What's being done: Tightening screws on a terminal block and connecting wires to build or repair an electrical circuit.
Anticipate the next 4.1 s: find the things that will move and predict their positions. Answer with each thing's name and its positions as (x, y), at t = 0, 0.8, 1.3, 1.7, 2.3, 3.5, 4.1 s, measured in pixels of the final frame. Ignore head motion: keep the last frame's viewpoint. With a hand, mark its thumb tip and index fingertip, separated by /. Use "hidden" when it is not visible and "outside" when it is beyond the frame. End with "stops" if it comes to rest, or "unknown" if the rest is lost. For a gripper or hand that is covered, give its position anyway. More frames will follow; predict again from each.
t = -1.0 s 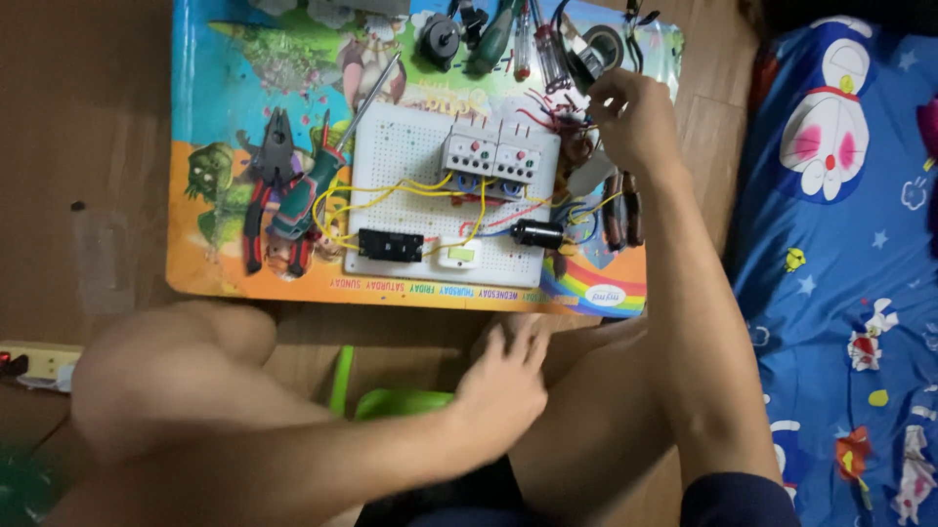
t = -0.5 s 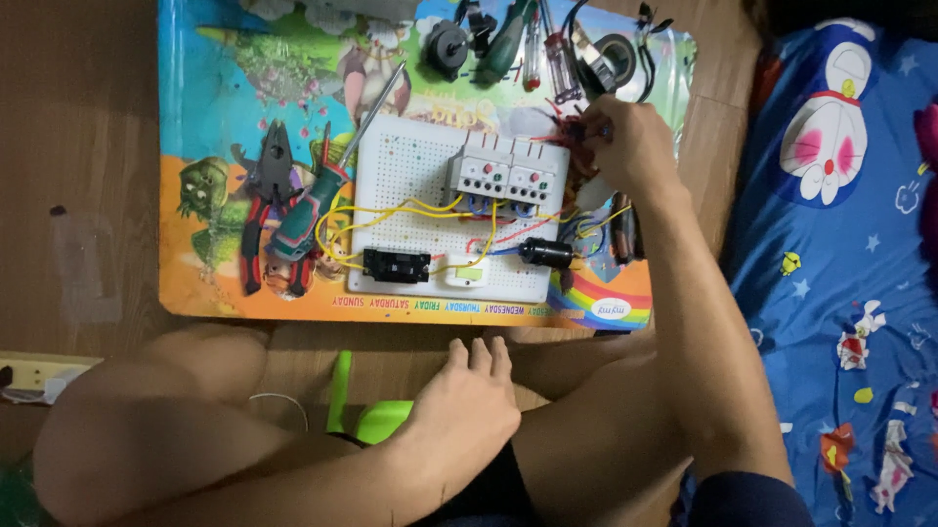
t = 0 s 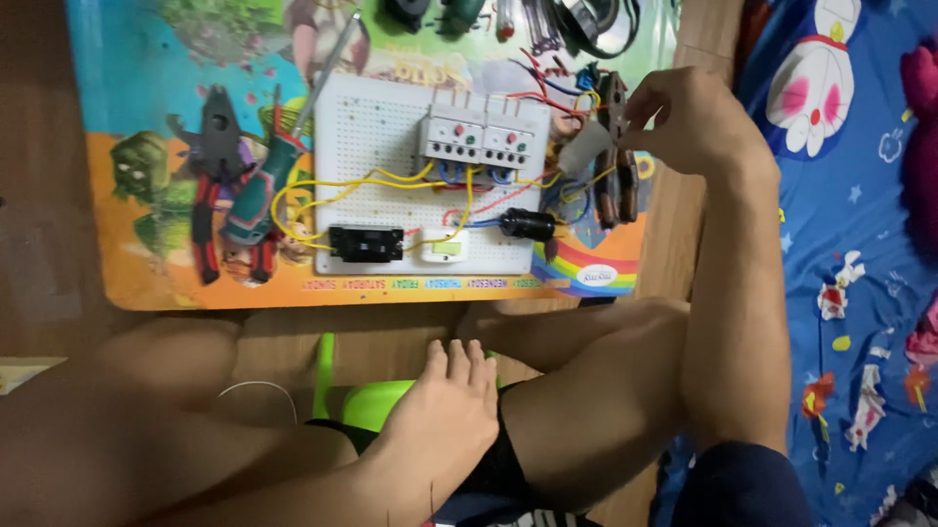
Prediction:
short yellow wire: (591, 181) hidden hidden hidden (535, 449) outside (427, 484)
left hand: (479, 405)/(492, 360) (482, 384)/(495, 346) (473, 371)/(472, 366) (477, 369)/(497, 310) outside outside outside
right hand: (626, 139)/(631, 122) (568, 207)/(583, 207) (574, 196)/(591, 208) (529, 295)/(535, 296) outside/(465, 524) outside outside

